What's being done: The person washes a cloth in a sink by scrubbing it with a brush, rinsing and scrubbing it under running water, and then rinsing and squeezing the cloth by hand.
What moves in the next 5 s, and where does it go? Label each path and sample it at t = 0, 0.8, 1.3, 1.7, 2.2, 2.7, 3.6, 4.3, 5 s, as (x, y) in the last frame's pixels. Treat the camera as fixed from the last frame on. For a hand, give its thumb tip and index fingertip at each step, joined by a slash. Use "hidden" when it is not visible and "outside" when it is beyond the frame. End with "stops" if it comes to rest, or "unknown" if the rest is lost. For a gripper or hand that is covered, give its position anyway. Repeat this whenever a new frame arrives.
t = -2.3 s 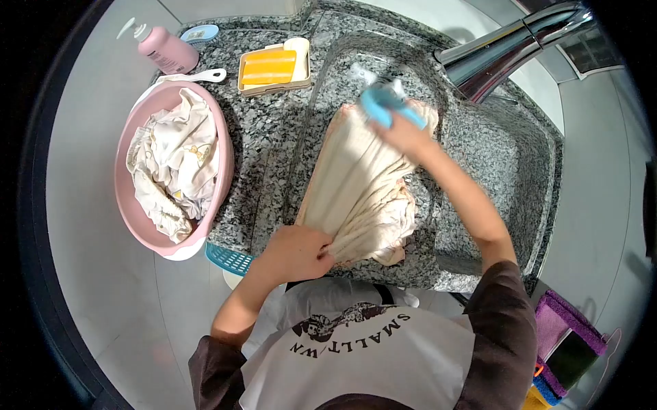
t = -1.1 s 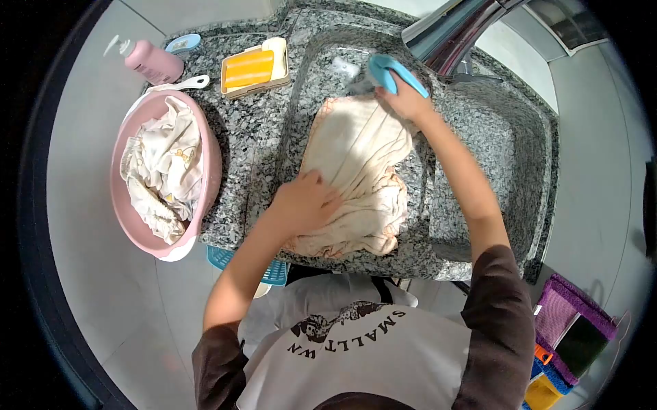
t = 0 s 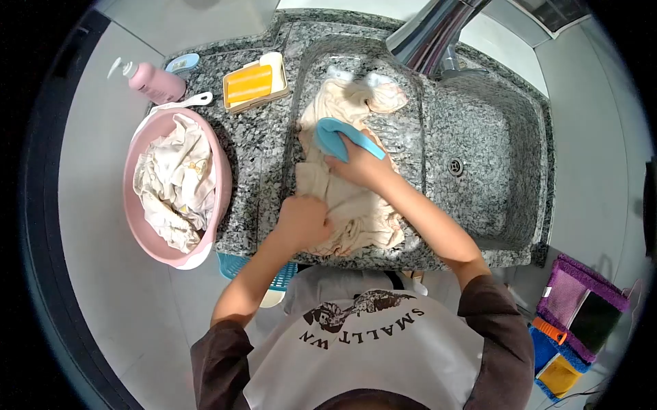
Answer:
cream cloth with orange trim: (347, 179) (337, 178) (333, 167) (335, 168) (349, 166) (355, 143) (356, 128) (369, 148) (350, 156)
blue scrub brush: (344, 138) (362, 112) (335, 177) (333, 179) (380, 101) (432, 136) (379, 177) (345, 199) (355, 185)
left hand: (325, 222)/(316, 218) (295, 252)/(292, 249) (286, 253)/(280, 253) (297, 248)/(293, 242) (348, 217)/(350, 184) (361, 157)/(364, 136) (325, 168)/(321, 158) (316, 215)/(313, 198) (290, 237)/(281, 238)
right hand: (332, 161)/(336, 130) (347, 127)/(355, 102) (331, 169)/(328, 148) (328, 179)/(322, 153) (368, 113)/(376, 91) (411, 149)/(429, 124) (372, 176)/(369, 168) (333, 214)/(343, 183) (342, 191)/(349, 168)

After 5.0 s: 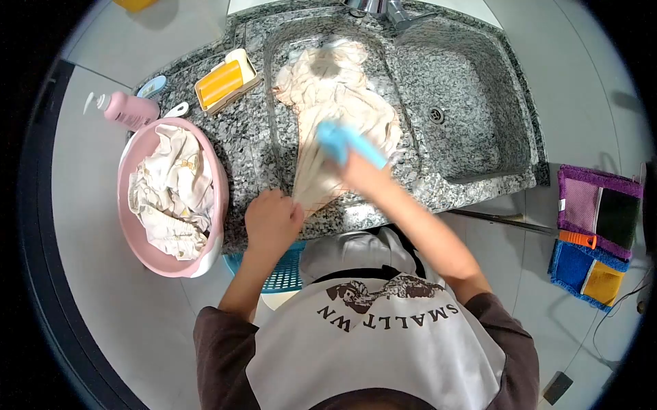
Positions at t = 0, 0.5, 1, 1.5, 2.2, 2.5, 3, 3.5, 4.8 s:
cream cloth with orange trim: (334, 115) (334, 108) (338, 102) (333, 104) (327, 104) (331, 98) (341, 94) (337, 87) (330, 85)
blue scrub brush: (346, 143) (360, 135) (361, 129) (352, 121) (353, 104) (350, 104) (451, 31) outside outside
left hand: (297, 209)/(288, 213) (294, 200)/(287, 206) (345, 151)/(336, 135) (329, 198)/(330, 188) (327, 200)/(330, 189) (328, 193)/(329, 187) (337, 132)/(340, 116) (321, 104)/(312, 89) (332, 108)/(316, 96)
right hand: (335, 153)/(335, 130) (349, 145)/(351, 119) (352, 146)/(352, 115) (342, 135)/(338, 120) (341, 124)/(338, 100) (343, 121)/(340, 97) (430, 33)/(448, 17) outside outside

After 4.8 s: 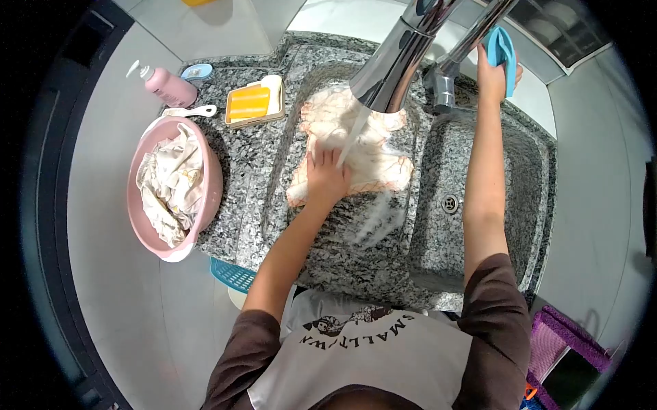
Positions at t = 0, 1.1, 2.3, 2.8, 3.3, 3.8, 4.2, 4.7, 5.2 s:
blue scrub brush: (500, 56) (307, 158) (297, 165) (294, 167) (307, 156) (306, 149) (303, 154) (295, 164) (295, 164)
left hand: (344, 167)/(335, 149) (333, 191)/(329, 172) (329, 194)/(328, 178) (319, 201)/(319, 186) (319, 199)/(314, 190) (318, 201)/(315, 190) (320, 200)/(316, 187) (315, 195)/(313, 190) (344, 150)/(347, 134)
right hand: (474, 44)/(507, 48) (323, 163)/(331, 143) (306, 172)/(325, 143) (306, 170)/(320, 145) (321, 150)/(340, 128) (313, 148)/(322, 131) (313, 147)/(335, 125) (338, 161)/(351, 150) (363, 107)/(347, 104)

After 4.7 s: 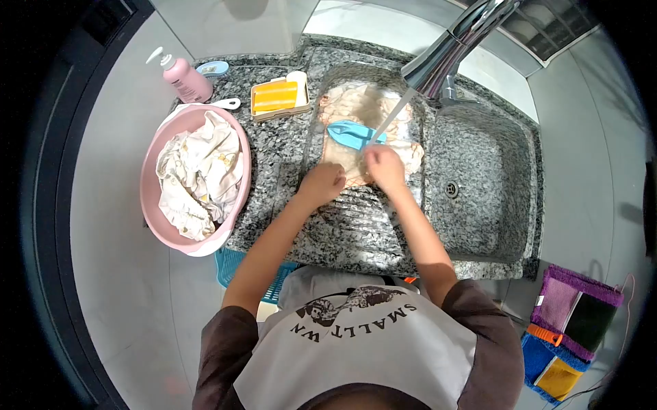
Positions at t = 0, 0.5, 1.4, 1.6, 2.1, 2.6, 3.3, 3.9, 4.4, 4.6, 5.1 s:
left hand: (343, 180)/(340, 176) (378, 134)/(378, 121) (409, 119)/(392, 110) (399, 111)/(388, 102) (399, 107)/(392, 113) (396, 111)/(392, 116) (387, 114)/(384, 119) (394, 120)/(390, 123) (378, 139)/(378, 131) (321, 144)/(320, 135) (291, 148)/(283, 132)
right hand: (365, 147)/(373, 139) (382, 101)/(367, 98) (407, 107)/(387, 97) (392, 101)/(375, 90) (392, 107)/(377, 102) (399, 114)/(373, 108) (388, 106)/(375, 105) (388, 113)/(372, 108) (384, 123)/(375, 122) (376, 130)/(369, 140) (320, 142)/(312, 112)

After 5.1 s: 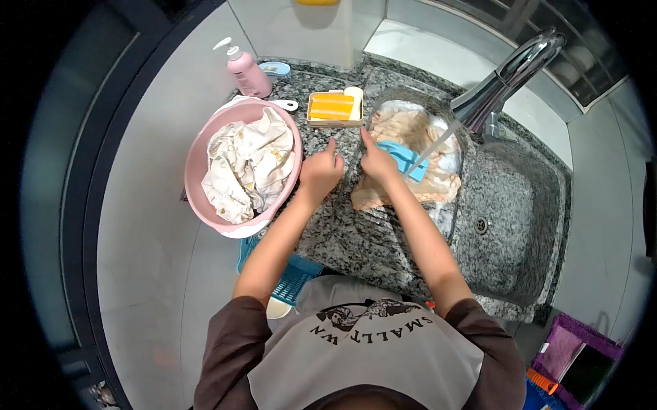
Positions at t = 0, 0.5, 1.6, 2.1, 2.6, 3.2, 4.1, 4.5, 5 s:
blue scrub brush: (402, 160) (402, 160) (402, 160) (402, 160) (400, 150) (460, 174) (482, 207) (450, 194) (391, 167)
soap dish with yellow soap: (335, 108) (335, 108) (334, 96) (321, 88) stops
left hand: (340, 157)/(334, 141) (344, 140)/(333, 128) (351, 124)/(334, 115) (337, 114)/(315, 107) (389, 177)/(387, 157) (408, 178)/(415, 169) (415, 188)/(419, 168) (394, 194)/(398, 182) (361, 220)/(368, 211)
right hand: (366, 157)/(364, 128) (361, 149)/(363, 122) (359, 99)/(361, 98) (351, 108)/(351, 105) (401, 162)/(411, 146) (441, 185)/(461, 170) (466, 214)/(483, 208) (428, 208)/(451, 186) (389, 190)/(397, 163)

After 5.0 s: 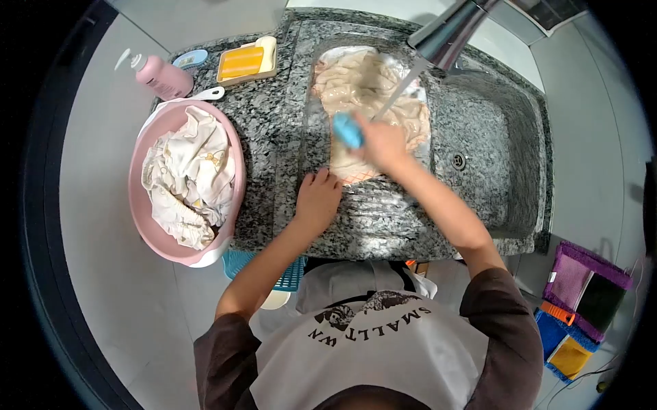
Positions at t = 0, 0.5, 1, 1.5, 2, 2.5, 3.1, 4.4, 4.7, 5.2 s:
cream cloth with orange trim: (368, 111) (366, 110) (366, 108) (368, 102) (370, 99) (367, 101) (367, 98) (376, 107) (390, 119) (390, 119)
blue scrub brush: (350, 133) (362, 119) (359, 137) (420, 148) (398, 147) (365, 115) (367, 113) (445, 147) (457, 148) (470, 151)
left hand: (331, 194)/(336, 183) (335, 196)/(337, 185) (337, 194)/(337, 185) (374, 127)/(369, 110) (360, 124)/(357, 110) (339, 167)/(334, 160) (339, 165)/(335, 159) (364, 154)/(361, 147) (388, 73)/(380, 75) (487, 32)/(451, 5)
right hand: (352, 153)/(354, 120) (358, 137)/(365, 107) (358, 151)/(361, 118) (412, 160)/(432, 129) (391, 160)/(405, 124) (363, 135)/(371, 104) (366, 136)/(373, 105) (434, 156)/(455, 128) (446, 155)/(466, 125) (462, 155)/(478, 126)

